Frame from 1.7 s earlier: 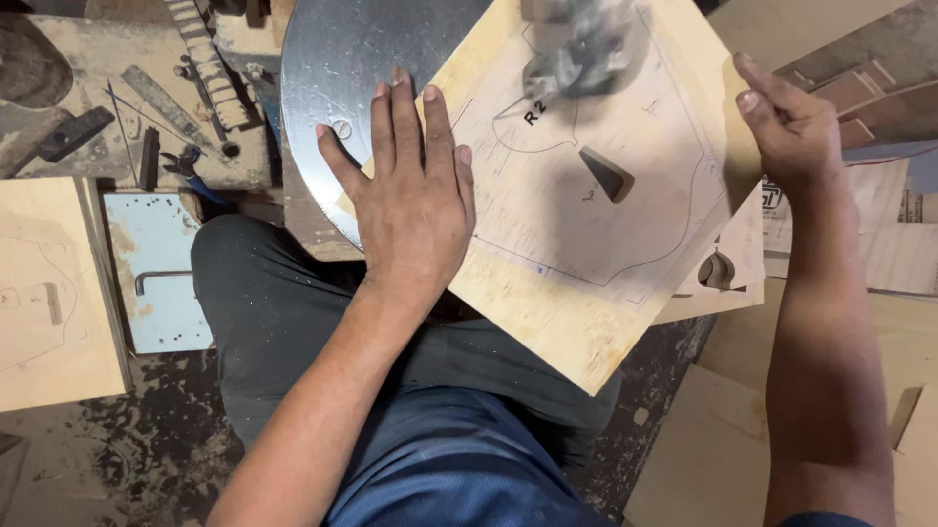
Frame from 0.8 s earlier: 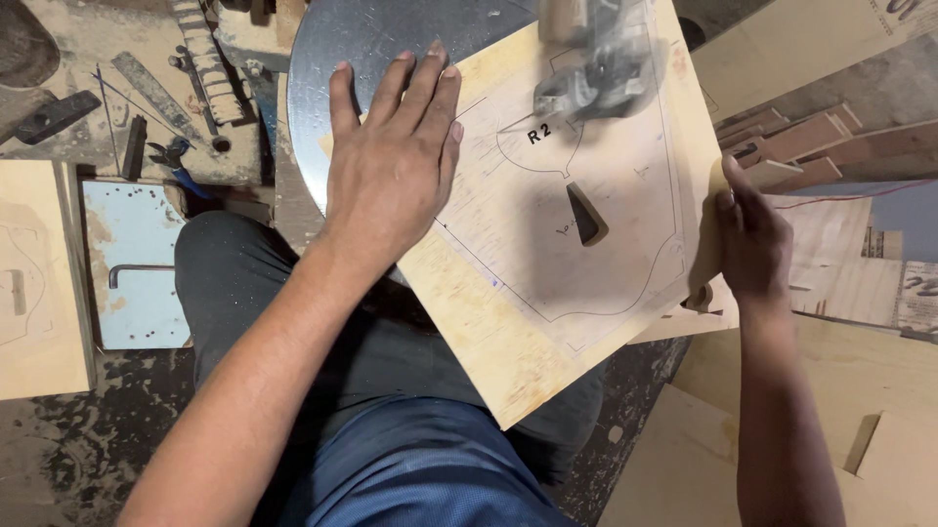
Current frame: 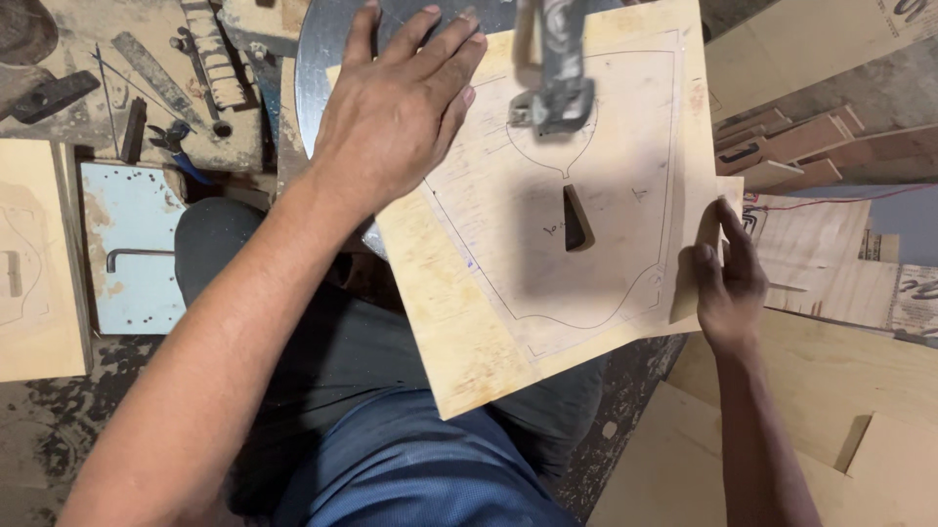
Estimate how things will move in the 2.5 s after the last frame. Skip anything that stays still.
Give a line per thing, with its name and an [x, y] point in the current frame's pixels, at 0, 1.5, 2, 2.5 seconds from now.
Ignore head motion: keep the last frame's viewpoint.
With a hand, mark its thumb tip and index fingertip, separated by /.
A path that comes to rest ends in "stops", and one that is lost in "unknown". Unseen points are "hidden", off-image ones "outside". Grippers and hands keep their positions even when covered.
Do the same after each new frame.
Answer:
plywood board with traced pattern marked R2: [557, 196] [528, 208] [514, 201] [501, 186]
left hand: [472, 86]/[476, 42] [501, 58]/[516, 20] [509, 52]/[475, 23] [466, 30]/outside
right hand: [705, 246]/[728, 204] [639, 336]/[670, 300] [604, 351]/[640, 313] [687, 177]/[698, 140]

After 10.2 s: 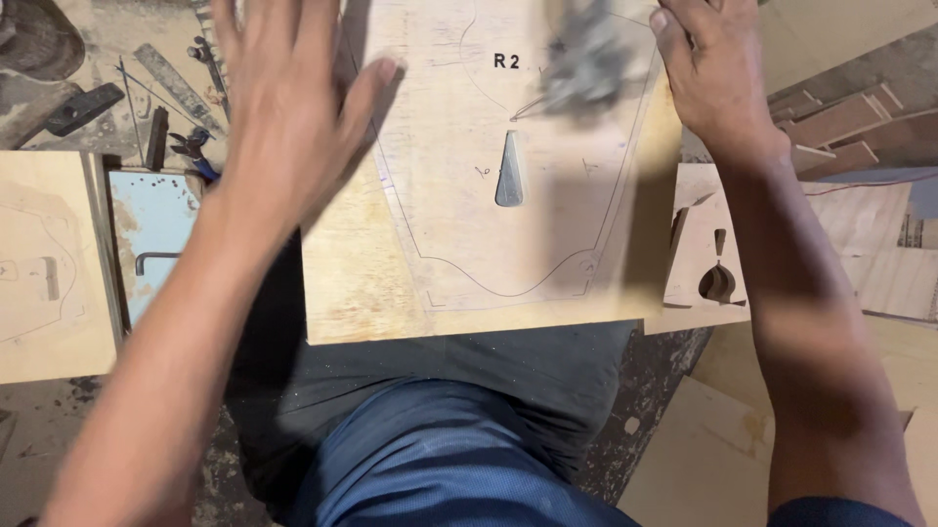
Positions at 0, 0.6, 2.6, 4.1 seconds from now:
plywood board with traced pattern marked R2: [495, 139] [480, 130] [492, 100] [535, 98]
left hand: [396, 67]/outside [435, 359]/[391, 299] [323, 192]/[272, 138] [412, 61]/[412, 28]
right hand: [668, 23]/[663, 11] [666, 171]/[689, 147] [649, 12]/outside [665, 208]/[708, 168]

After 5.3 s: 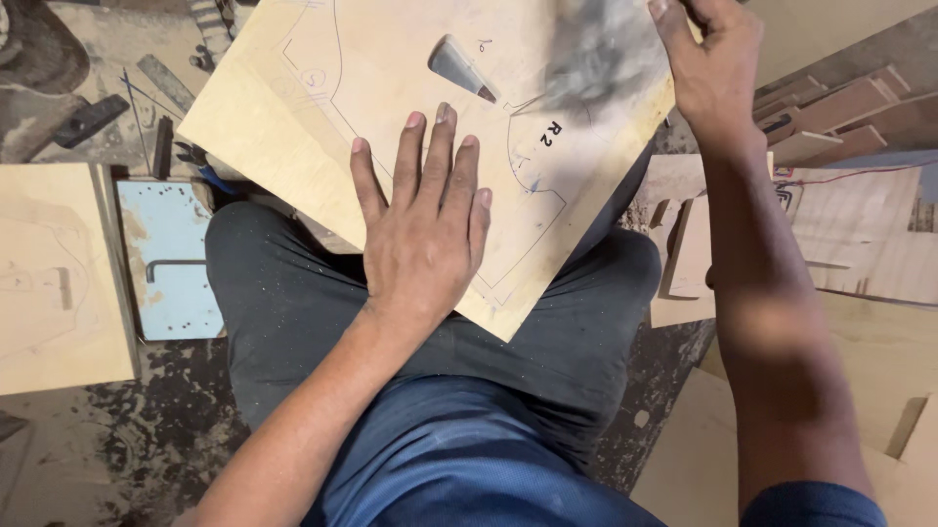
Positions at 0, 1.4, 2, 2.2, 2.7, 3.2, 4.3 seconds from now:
plywood board with traced pattern marked R2: [487, 81] [483, 66] [489, 58] [492, 54] [508, 47] [511, 38] [526, 26]
left hand: [485, 192]/[465, 141] [495, 183]/[475, 139] [479, 161]/[466, 122] [477, 157]/[465, 118] [470, 131]/[464, 98] [463, 112]/[460, 80] [465, 109]/[448, 67]
right hand: [664, 8]/outside outside outside outside [686, 11]/outside [691, 11]/outside [683, 30]/outside

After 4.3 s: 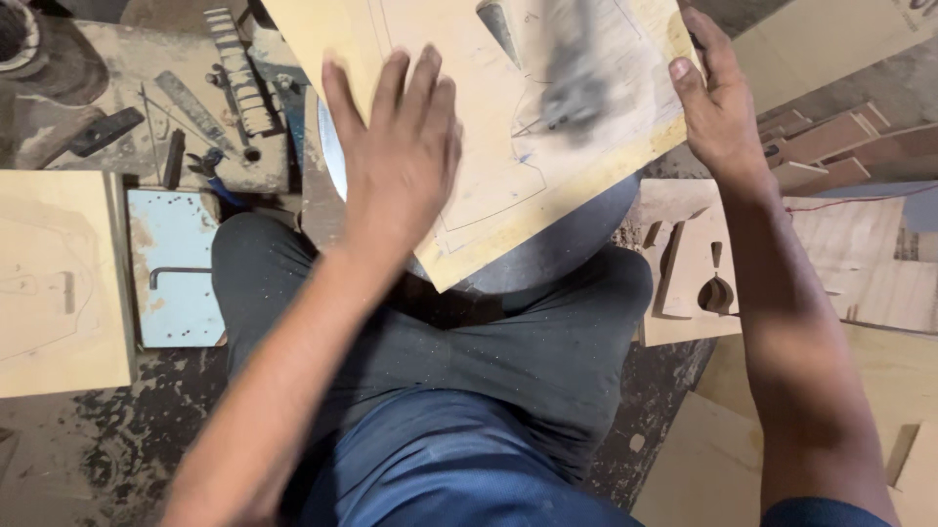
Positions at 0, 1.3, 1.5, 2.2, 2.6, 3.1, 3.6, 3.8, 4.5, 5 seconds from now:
plywood board with traced pattern marked R2: [525, 54] [546, 68] [559, 67] [599, 80] [614, 86] [620, 97] [620, 104] [618, 87] [558, 73] [538, 37]
left hand: [465, 132]/[449, 92] [453, 142]/[458, 100] [447, 124]/[448, 82] [427, 65]/[426, 34] [429, 42]/[432, 35] [440, 24]/[432, 31] [427, 15]/[420, 22] [420, 25]/[415, 36] [432, 91]/[433, 50] [487, 220]/[469, 103]
right hand: [674, 60]/[687, 13] [691, 159]/[715, 112] [687, 177]/[709, 136] [673, 223]/[699, 186] [660, 245]/[684, 212] [642, 267]/[666, 243] [635, 272]/[662, 247] [649, 250]/[672, 224] [679, 173]/[680, 155] [697, 86]/[701, 57]

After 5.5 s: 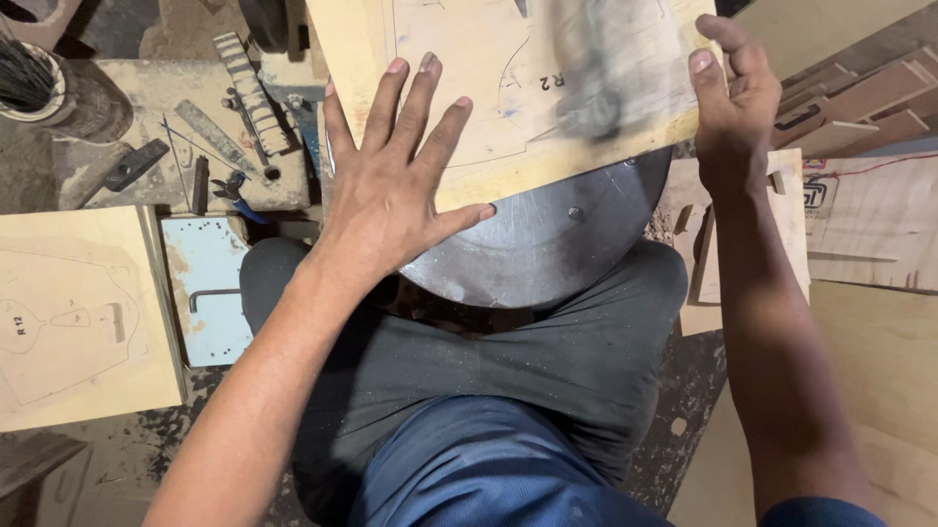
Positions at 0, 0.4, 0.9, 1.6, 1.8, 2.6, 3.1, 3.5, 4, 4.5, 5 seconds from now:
plywood board with traced pattern marked R2: [520, 22] [518, 22] [485, 43] [394, 81] [389, 92] [379, 96] [378, 93] [378, 89] [376, 81] [371, 75] [367, 73]
left hand: [493, 220]/[463, 106] [492, 220]/[462, 104] [520, 215]/[457, 116] [223, 182]/[228, 169] [229, 206]/[246, 188] [230, 218]/[244, 195] [232, 220]/[247, 199] [229, 212]/[241, 190] [230, 215]/[244, 191] stops
right hand: [702, 57]/[705, 27] [705, 56]/[710, 29] [518, 193]/[592, 130] [547, 177]/[555, 136] [546, 197]/[558, 144] [549, 194]/[551, 149] [550, 189]/[552, 144] [548, 190]/[551, 148] [552, 176]/[553, 139] [548, 170]/[549, 165] [547, 162]/[546, 155]

